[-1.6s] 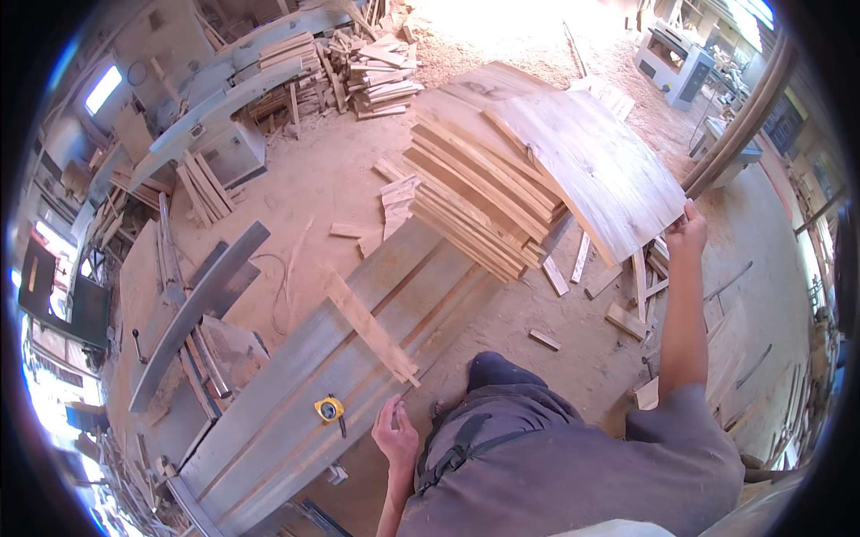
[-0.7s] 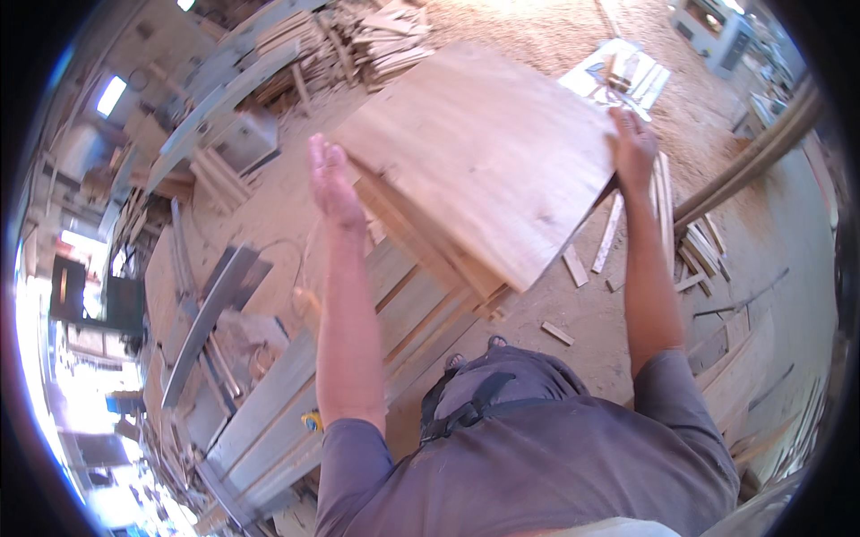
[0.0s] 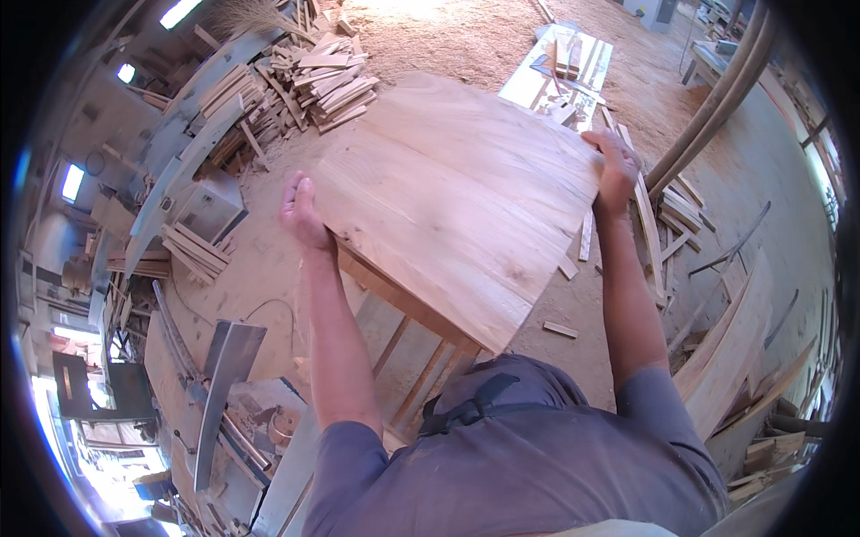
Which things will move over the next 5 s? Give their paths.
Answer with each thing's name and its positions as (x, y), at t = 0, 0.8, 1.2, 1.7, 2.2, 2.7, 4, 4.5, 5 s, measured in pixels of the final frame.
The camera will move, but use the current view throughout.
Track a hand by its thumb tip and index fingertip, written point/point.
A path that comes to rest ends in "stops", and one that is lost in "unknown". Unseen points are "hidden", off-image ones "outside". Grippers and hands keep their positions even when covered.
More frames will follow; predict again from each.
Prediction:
pale square-cut wooden panel: (454, 201) (441, 207) (446, 186) stops
left hand: (303, 182)/(305, 169) (315, 169)/(326, 165) (356, 280)/(335, 268) (427, 304)/(410, 280) (419, 305)/(401, 284) (430, 301)/(415, 279) (472, 323)/(437, 277) (511, 317)/(404, 291) (512, 379)/(461, 351)
right hand: (604, 133)/(585, 133) (622, 121)/(608, 119) (604, 120)/(588, 129) (603, 123)/(580, 130) (598, 121)/(572, 126) (588, 129)/(561, 132) (589, 109)/(569, 104) (573, 117)/(558, 111) (607, 122)/(591, 107)

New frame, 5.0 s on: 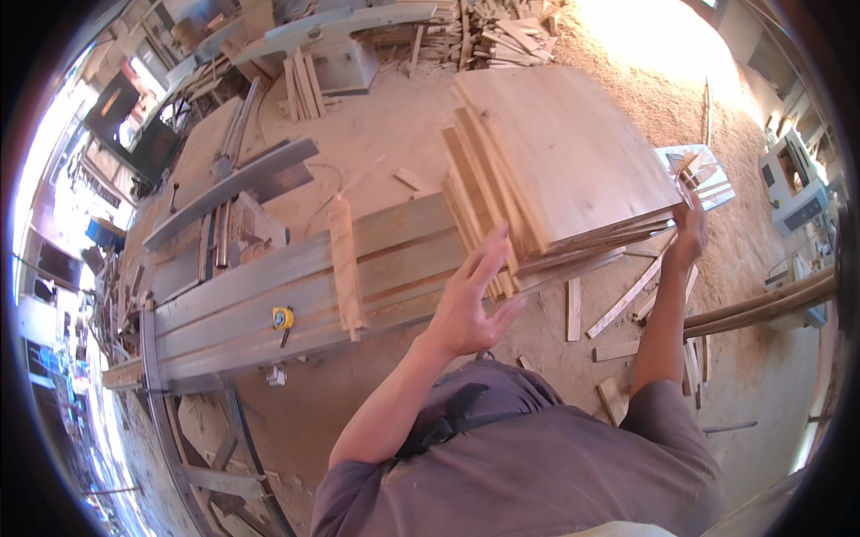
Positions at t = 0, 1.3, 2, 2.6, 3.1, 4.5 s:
left hand: (518, 298)/(508, 235) (459, 485)/(460, 474) (470, 473)/(464, 456) (468, 518)/(466, 502) outside/(452, 530) outside
right hand: (697, 207)/(692, 192) (362, 293)/(350, 274) (352, 279)/(339, 259) (307, 484)/(297, 484) outside outside

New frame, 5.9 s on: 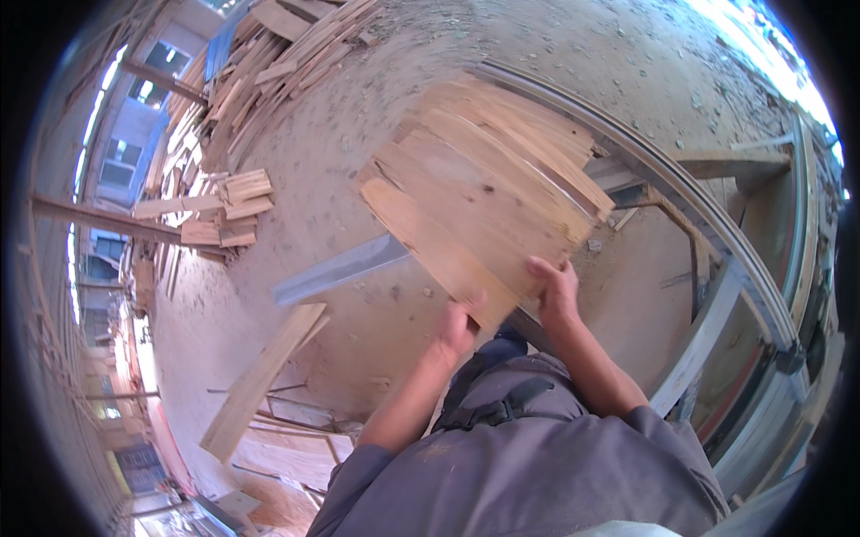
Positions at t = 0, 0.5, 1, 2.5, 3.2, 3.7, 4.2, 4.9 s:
bundle of rough-edged wooden panels: (481, 215) (572, 262) (584, 270) (528, 236) (507, 175) (499, 241) (502, 240) (495, 208)
left hand: (480, 291)/(485, 276) (459, 302)/(481, 286) (437, 254)/(438, 245) (460, 145)/(456, 150) (450, 100)/(439, 102) (437, 169)/(425, 160) (447, 135)/(434, 146) (414, 111)/(432, 122)
right hand: (533, 262)/(546, 250) (662, 304)/(650, 292) (668, 307)/(657, 296) (630, 311)/(621, 300) (589, 201)/(584, 205) (598, 323)/(590, 314) (594, 313)/(590, 299) (575, 264)/(587, 245)

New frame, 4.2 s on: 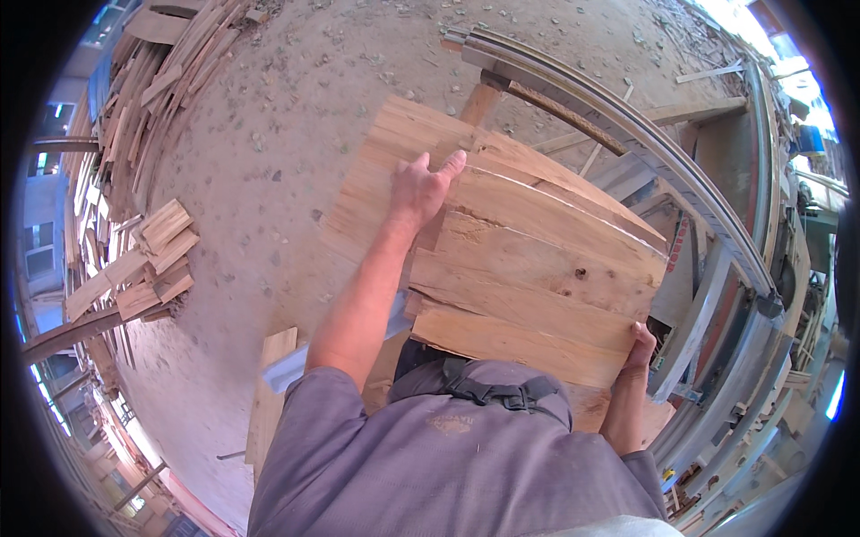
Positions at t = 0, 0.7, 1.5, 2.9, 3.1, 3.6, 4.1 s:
bundle of rough-edged wooden panels: (537, 268) (543, 247) (503, 263) (507, 308) (504, 303) (506, 275) (489, 244)
left hand: (458, 154)/(420, 158) (410, 128)/(423, 132) (292, 212)/(324, 169) (299, 238)/(321, 196) (303, 242)/(326, 197) (292, 210)/(327, 179) (366, 153)/(351, 154)
right hand: (636, 325)/(621, 302) (647, 316)/(637, 274) (653, 283)/(649, 235) (662, 287)/(652, 245) (666, 297)/(658, 253) (665, 296)/(661, 242) (603, 259)/(596, 245)

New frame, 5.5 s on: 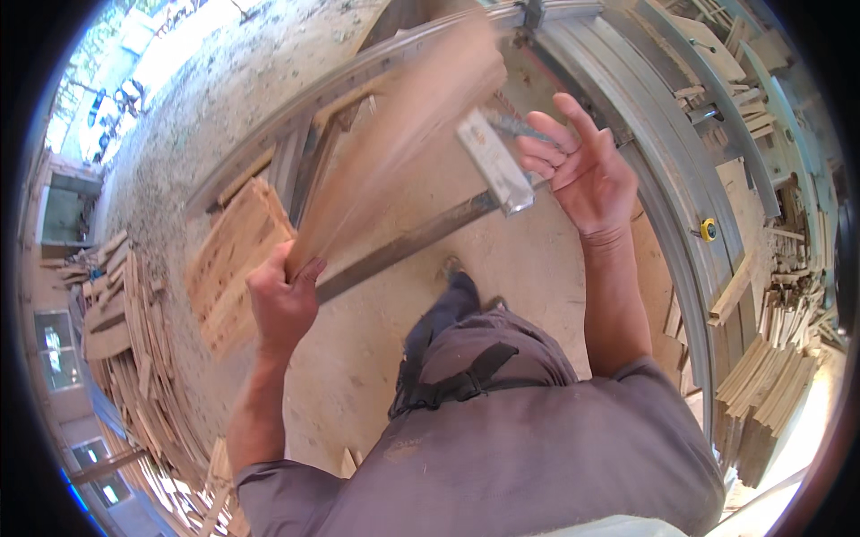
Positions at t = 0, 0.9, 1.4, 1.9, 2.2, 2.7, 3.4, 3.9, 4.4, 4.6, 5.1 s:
glued wooden panel with stepped ends: (396, 134) (598, 134) (600, 96) (602, 84) (602, 70) (597, 56) (586, 64) (588, 63) (595, 56) (589, 52) (579, 43)
sliding saw table with crosscut fence: (632, 114) (632, 114) (632, 114) (632, 114) (632, 114) (632, 114) (632, 114) (632, 114) (632, 114) (632, 114) (634, 77)
metal fence flip stop: (531, 16) (531, 16) (531, 16) (531, 16) (531, 16) (518, 7) (512, 15) stops
left hand: (311, 261)/(305, 244) (516, 122)/(519, 126) (569, 127)/(566, 122) (561, 111)/(547, 108) (542, 38)/(515, 32) (516, 1)/(509, 13) (538, 75)/(524, 73) (533, 76)/(520, 73) (511, 66)/(494, 63) (468, 25)/(446, 19) (463, 5)/(451, 18)
right hand: (576, 141)/(538, 114) (629, 167)/(630, 159) (633, 141)/(631, 136) (621, 138)/(614, 104) (615, 121)/(609, 92) (607, 102)/(600, 74) (641, 80)/(647, 70) (609, 76)/(608, 63) (602, 74)/(604, 58) (598, 70)/(602, 54) (589, 61)/(592, 44)

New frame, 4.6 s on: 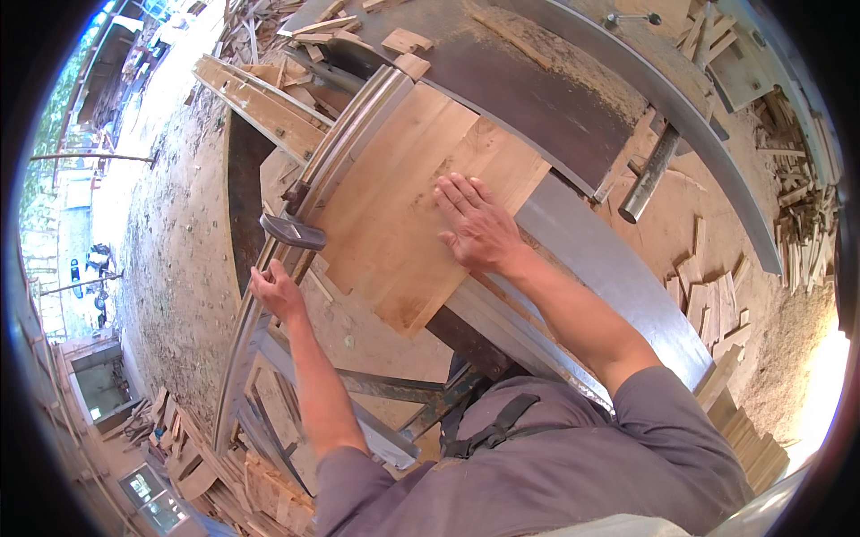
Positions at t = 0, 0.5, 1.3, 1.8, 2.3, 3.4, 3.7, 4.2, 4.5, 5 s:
glued wooden panel with stepped ends: (419, 205) (402, 190) (352, 152) (357, 158) (380, 190) (406, 209) (405, 215) (407, 212) (399, 200) (397, 196)
sliding saw table with crosscut fence: (517, 268) (500, 255) (433, 216) (437, 216) (467, 252) (507, 278) (507, 278) (504, 278) (492, 274) (494, 267)
left hand: (271, 264)/(251, 267) (256, 217)/(262, 226) (231, 187)/(240, 198) (238, 189)/(245, 199) (252, 216)/(248, 218) (343, 262)/(341, 252) (239, 246)/(235, 245) (262, 228)/(270, 237) (262, 225)/(266, 229) (264, 224)/(263, 224)
right hand: (444, 234)/(442, 189) (426, 217)/(422, 174) (374, 175)/(370, 139) (390, 175)/(384, 144) (420, 195)/(411, 167) (447, 229)/(439, 197) (453, 230)/(444, 199) (437, 233)/(432, 201) (428, 225)/(423, 195) (422, 224)/(417, 192)

